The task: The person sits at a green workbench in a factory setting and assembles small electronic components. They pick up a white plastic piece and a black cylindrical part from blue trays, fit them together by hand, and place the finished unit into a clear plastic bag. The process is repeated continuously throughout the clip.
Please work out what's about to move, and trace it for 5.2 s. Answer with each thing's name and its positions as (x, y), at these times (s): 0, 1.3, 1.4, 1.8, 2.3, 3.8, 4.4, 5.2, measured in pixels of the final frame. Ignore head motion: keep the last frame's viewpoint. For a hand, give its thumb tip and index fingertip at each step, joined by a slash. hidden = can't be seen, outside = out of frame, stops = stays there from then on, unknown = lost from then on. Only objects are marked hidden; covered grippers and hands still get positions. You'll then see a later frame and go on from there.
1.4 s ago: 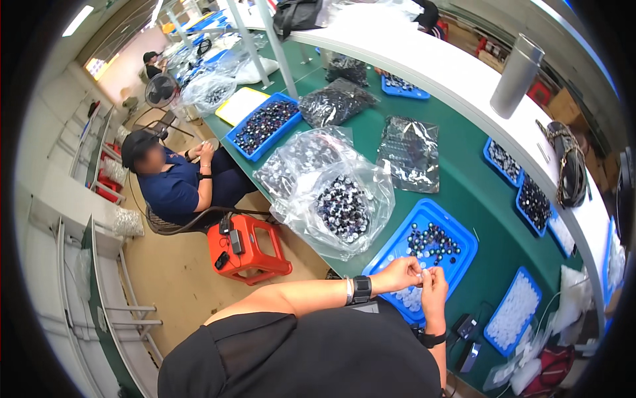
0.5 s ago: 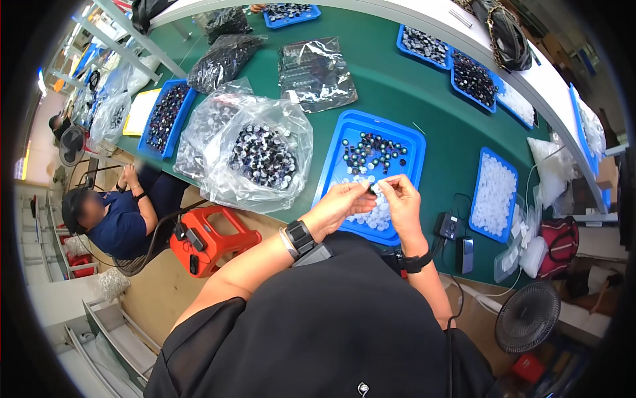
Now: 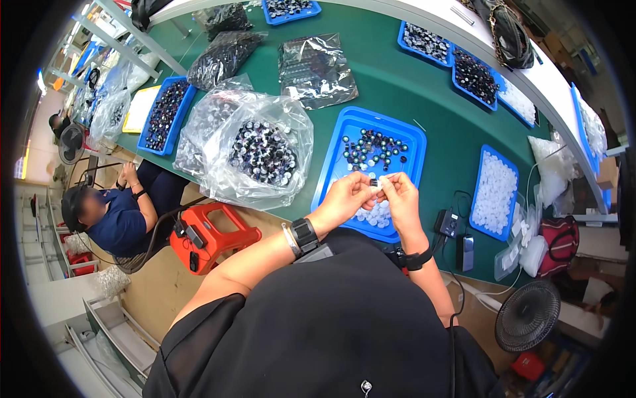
left hand: (374, 186)/(373, 187) (364, 175)/(374, 183) (364, 175)/(374, 183) (342, 187)/(351, 196) (330, 174)/(332, 175) (367, 180)/(373, 179) (346, 160)/(356, 157) (349, 162)/(363, 155)
right hand: (382, 178)/(383, 181) (371, 181)/(369, 171) (368, 184)/(367, 173) (347, 205)/(352, 199) (378, 175)/(381, 166) (374, 180)/(369, 163) (369, 173)/(369, 175) (372, 177)/(375, 176)

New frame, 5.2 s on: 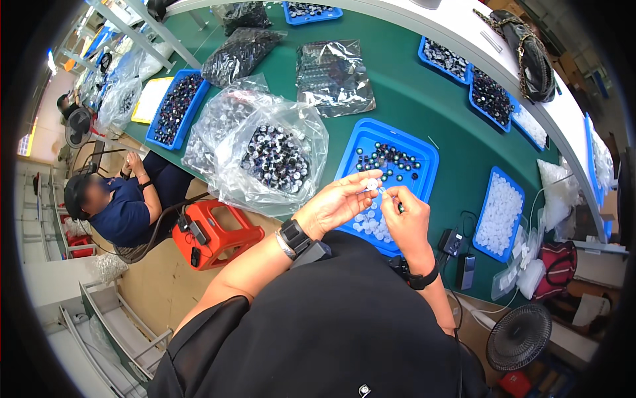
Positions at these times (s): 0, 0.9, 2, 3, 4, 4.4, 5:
white round plastic cap: (372, 184) (373, 189) (372, 188) (374, 196) (383, 193) stops
black cylindrical part: (400, 207) (399, 208) (392, 203) (382, 198) (378, 196) stops
left hand: (365, 181)/(379, 174) (366, 185)/(377, 183) (367, 186)/(375, 186) (376, 198)/(374, 185) (381, 196)/(379, 192) stops
right hand: (387, 197)/(389, 196) (386, 196)/(387, 194) (383, 196)/(387, 196) (380, 200)/(378, 189) (389, 188)/(389, 190) stops

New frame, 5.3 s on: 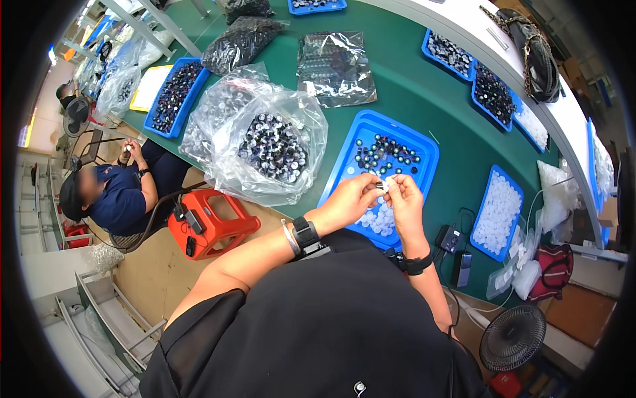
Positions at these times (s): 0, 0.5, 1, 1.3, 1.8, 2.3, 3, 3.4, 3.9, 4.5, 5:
black cylindrical part: (380, 185) (380, 187) (374, 183) (372, 186) (379, 188) (368, 197) hidden hidden hidden hidden hidden
white round plastic cap: hidden hidden hidden hidden hidden hidden hidden hidden (375, 170) (362, 194) (360, 188)
left hand: (381, 192)/(380, 185) (380, 195)/(379, 184) (376, 189)/(376, 182) (374, 192)/(373, 188) (373, 184)/(377, 188) (363, 186)/(372, 197) (357, 182)/(358, 179) (370, 185)/(368, 175) (372, 167)/(378, 168) (362, 192)/(371, 190) (352, 182)/(366, 181)
right hand: (389, 181)/(388, 183) (387, 181)/(387, 189) (388, 178)/(385, 183) (383, 183)/(379, 183) (388, 182)/(383, 174) (364, 200)/(370, 194) (383, 178)/(383, 171) (385, 185)/(383, 185) (391, 179)/(404, 155) (371, 195)/(370, 191) (374, 194)/(376, 192)

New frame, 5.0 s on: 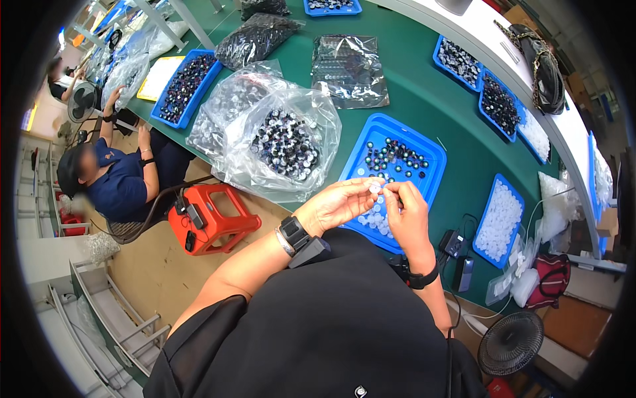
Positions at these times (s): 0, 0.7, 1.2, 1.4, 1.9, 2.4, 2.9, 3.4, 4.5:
black cylindrical part: (400, 206) (400, 211) (398, 210) (397, 208) (393, 207) (388, 201) (389, 200) hidden (379, 193)
left hand: (367, 181)/(380, 181) (366, 176)/(381, 184) (369, 177)/(381, 187) (370, 177)/(380, 188) (372, 179)/(377, 189) (369, 180)/(372, 191) (369, 180)/(373, 191) (377, 187)/(382, 190) (374, 188)/(380, 191)

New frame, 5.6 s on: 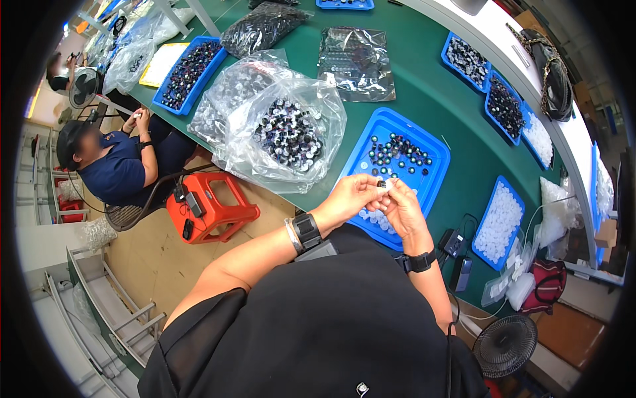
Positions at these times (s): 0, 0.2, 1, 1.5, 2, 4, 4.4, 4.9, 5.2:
left hand: (383, 190)/(385, 187) (384, 189)/(386, 184) (382, 189)/(382, 188) (381, 189)/(382, 188) (379, 188)/(380, 189) (289, 140)/(303, 144) (365, 188)/(366, 181) (375, 175)/(375, 175) (380, 162)/(390, 164)
right hand: (390, 181)/(386, 182) (391, 180)/(388, 181) (389, 182)/(389, 183) (393, 181)/(390, 181) (386, 182)/(385, 183) (391, 179)/(397, 175) (393, 187)/(398, 188) (395, 183)/(397, 184) (402, 179)/(402, 178)

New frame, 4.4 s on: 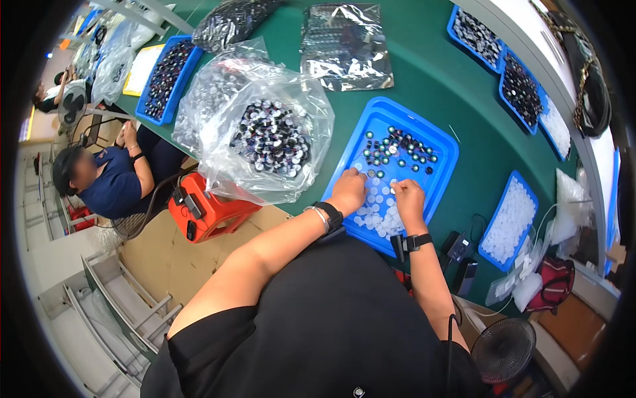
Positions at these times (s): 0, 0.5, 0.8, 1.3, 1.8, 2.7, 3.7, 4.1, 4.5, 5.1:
white round plastic cap: hidden hidden (377, 182) (373, 192) (373, 193) (368, 197) stops
left hand: (361, 188)/(363, 180) (370, 178)/(372, 176) (370, 175)/(382, 176) (364, 186)/(377, 182) (366, 188)/(376, 185) (362, 192)/(371, 191) (363, 192)/(371, 192) (364, 190)/(370, 192) (363, 190)/(369, 194) (364, 196)/(369, 197)
right hand: (393, 186)/(398, 187) (394, 184)/(396, 186) (396, 195)/(396, 193) (389, 212)/(392, 214) (389, 214)/(391, 217) (384, 216)/(386, 218) (383, 210)/(385, 207) stops

